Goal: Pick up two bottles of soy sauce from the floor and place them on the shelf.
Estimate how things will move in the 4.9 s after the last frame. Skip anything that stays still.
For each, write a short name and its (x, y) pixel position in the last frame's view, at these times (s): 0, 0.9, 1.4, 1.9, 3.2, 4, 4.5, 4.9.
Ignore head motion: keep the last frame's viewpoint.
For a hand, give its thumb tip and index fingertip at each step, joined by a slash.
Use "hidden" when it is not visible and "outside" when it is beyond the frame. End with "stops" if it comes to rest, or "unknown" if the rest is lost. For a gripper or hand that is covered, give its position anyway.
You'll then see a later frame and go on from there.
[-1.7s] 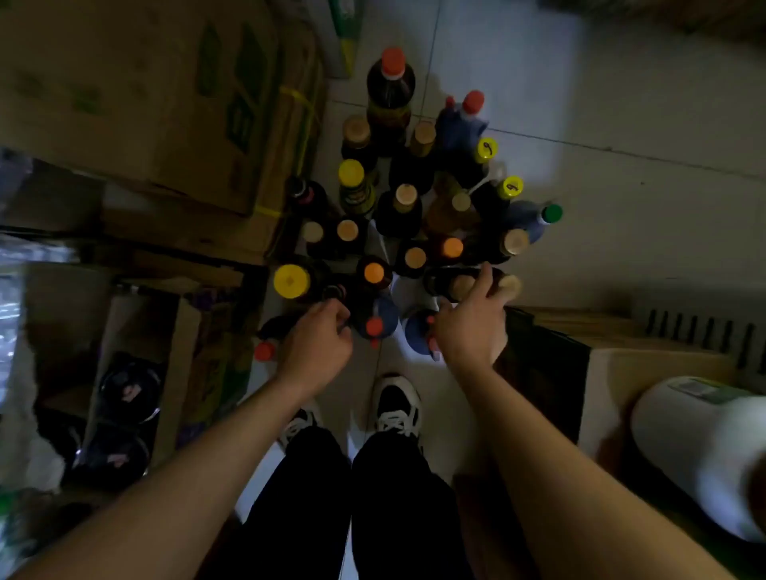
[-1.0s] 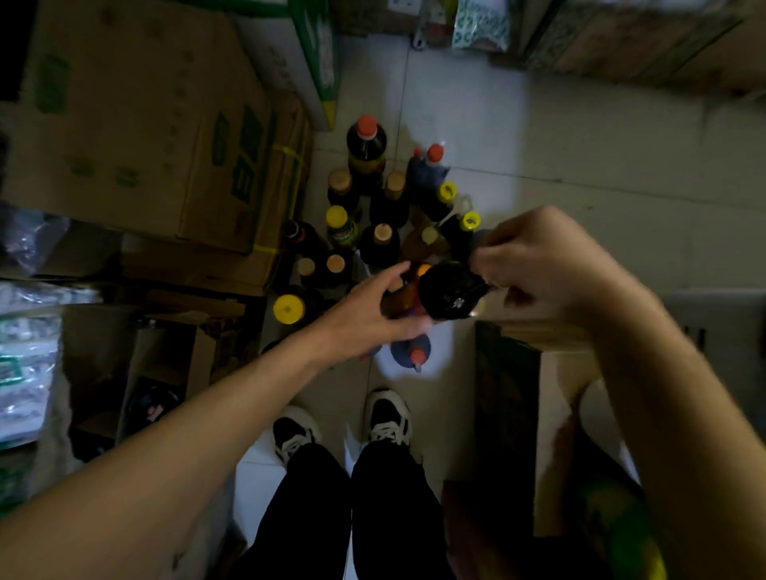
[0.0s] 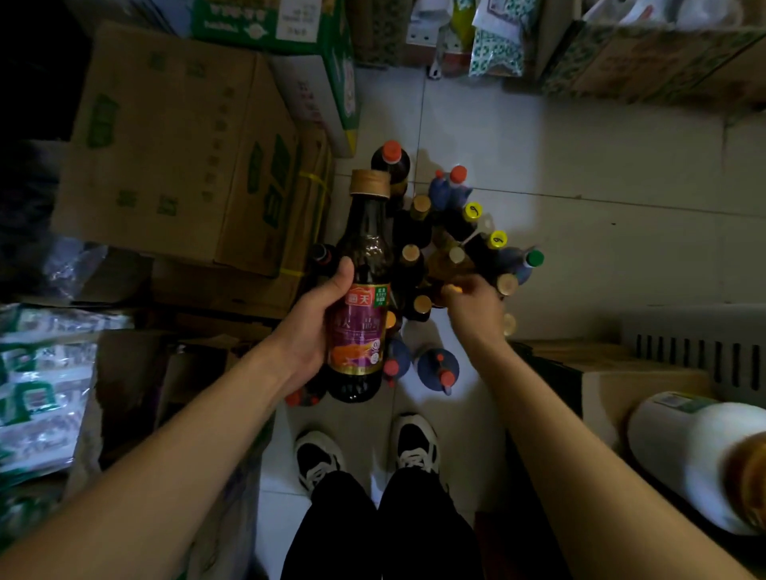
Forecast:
purple-label soy sauce bottle with gold cap: (360, 299) (276, 301) hidden hidden hidden hidden hidden hidden
orange-and-white-label soy sauce bottle: (416, 306) (429, 277) hidden hidden hidden hidden hidden hidden
left hand: (353, 265)/(385, 280) (311, 302)/(317, 286) unknown
right hand: (445, 284)/(446, 284) (440, 258)/(463, 264) unknown

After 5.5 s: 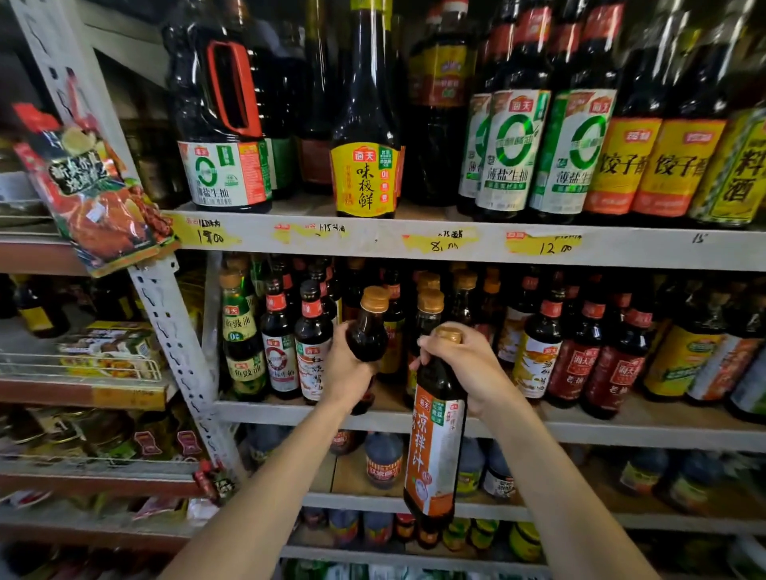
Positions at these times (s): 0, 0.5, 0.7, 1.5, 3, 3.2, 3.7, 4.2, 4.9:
purple-label soy sauce bottle with gold cap: (365, 347) (372, 338) (377, 338) (368, 350) (351, 340) (350, 339) (351, 339) (351, 345) (363, 357)
orange-and-white-label soy sauce bottle: (437, 431) (444, 411) (445, 411) (438, 414) (412, 413) (408, 413) (406, 409) (402, 403) (403, 403)
left hand: (388, 363)/(360, 324) (378, 347)/(362, 312) (378, 334)/(358, 307) (361, 310)/(373, 284) (354, 301)/(365, 277) (357, 300)/(362, 278) (355, 310)/(365, 294) (356, 303)/(371, 281) (377, 266)/(374, 268)
right hand: (417, 341)/(427, 352) (422, 331)/(431, 339) (421, 333)/(430, 337) (423, 333)/(431, 339) (403, 340)/(410, 342) (396, 337)/(403, 341) (398, 336)/(405, 339) (395, 330)/(402, 334) (394, 333)/(400, 334)

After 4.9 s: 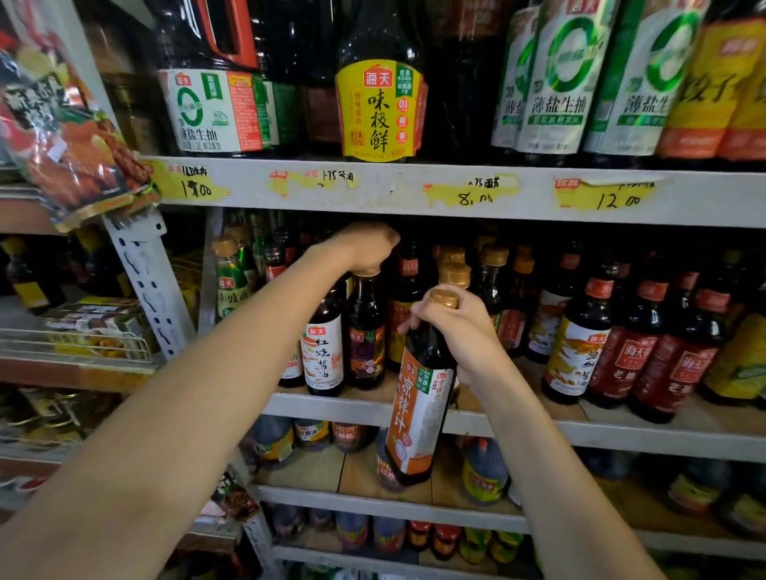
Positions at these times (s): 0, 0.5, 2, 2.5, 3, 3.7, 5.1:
purple-label soy sauce bottle with gold cap: (366, 335) (366, 335) (366, 335) (366, 335) (366, 324) (362, 333) (454, 343)
orange-and-white-label soy sauce bottle: (420, 392) (418, 390) (415, 404) (420, 416) (426, 425) (435, 419) (739, 436)
left hand: (392, 237)/(389, 241) (383, 241)/(382, 231) (371, 248)/(372, 242) (394, 236)/(385, 237) (377, 275)/(384, 255) (380, 277)/(383, 252) outside
right hand: (411, 308)/(418, 309) (414, 306)/(421, 310) (410, 319)/(414, 322) (411, 328)/(417, 330) (415, 330)/(422, 331) (443, 318)/(454, 323) outside

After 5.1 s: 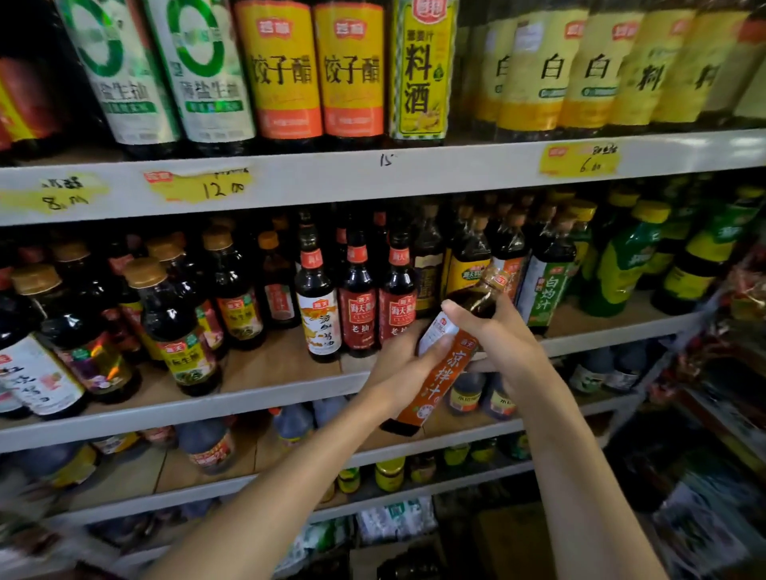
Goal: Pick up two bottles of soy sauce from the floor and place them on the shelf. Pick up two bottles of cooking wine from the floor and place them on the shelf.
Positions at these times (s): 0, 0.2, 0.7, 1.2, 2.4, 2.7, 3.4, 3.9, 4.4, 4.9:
orange-and-white-label soy sauce bottle: (443, 359) (463, 351) (495, 352) (518, 317) (505, 293) (512, 297) stops
left hand: (455, 331)/(451, 323) (492, 331)/(480, 322) (530, 325)/(519, 316) (537, 303)/(527, 297) (462, 329)/(475, 327) (467, 333)/(479, 332) outside outside outside outside
right hand: (442, 300)/(462, 291) (474, 302)/(490, 295) (523, 299)/(533, 301) (530, 271)/(552, 270) (503, 268)/(539, 252) (520, 282)/(551, 264) outside outside outside outside

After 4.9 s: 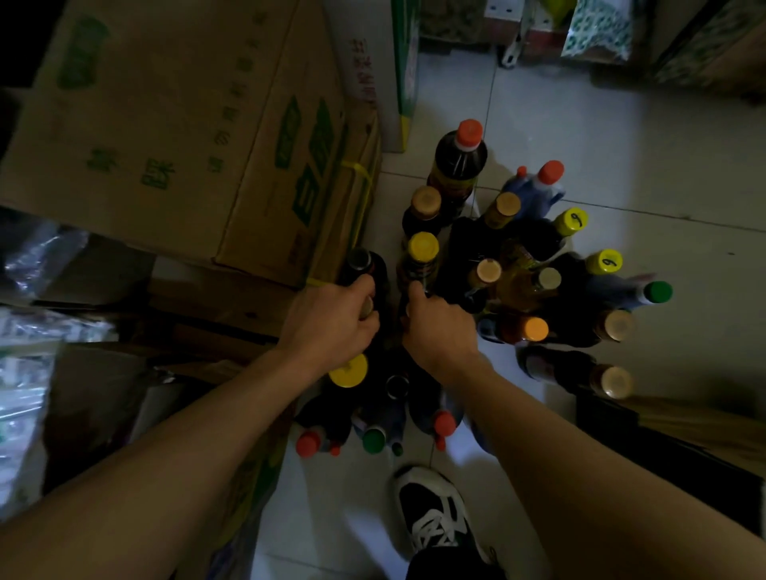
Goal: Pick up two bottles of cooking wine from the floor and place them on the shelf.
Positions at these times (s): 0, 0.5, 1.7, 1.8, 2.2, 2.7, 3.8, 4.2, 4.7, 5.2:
dark cooking wine bottle with blue label: (366, 313) (332, 284) hidden hidden hidden hidden hidden hidden hidden hidden
left hand: (378, 309)/(367, 296) (329, 277)/(308, 255) unknown
right hand: (408, 313)/(415, 297) (409, 299)/(431, 285) unknown

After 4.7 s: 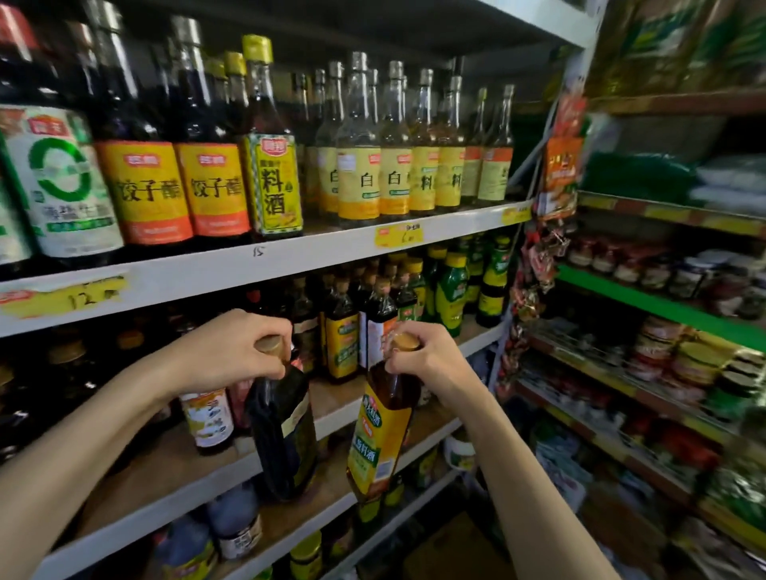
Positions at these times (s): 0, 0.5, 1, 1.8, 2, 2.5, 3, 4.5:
dark cooking wine bottle with blue label: (283, 421) (385, 399) (400, 414) (302, 485) (326, 431) (348, 357) (332, 347) (334, 341)
yellow-label cooking wine bottle: (383, 421) (462, 396) (469, 401) (397, 435) (402, 428) (422, 392) (406, 375) (378, 348)
left hand: (284, 372)/(281, 363) (379, 361)/(380, 353) (391, 375)/(391, 368) (296, 432)/(292, 427) (315, 394)/(316, 383) (341, 322)/(346, 316) (328, 309)/(333, 307) (346, 293)/(334, 296)
right hand: (384, 366)/(394, 361) (459, 348)/(460, 344) (470, 356)/(464, 350) (391, 389)/(386, 382) (394, 383)/(393, 375) (414, 356)/(414, 349) (398, 344)/(400, 337) (385, 304)/(380, 296)

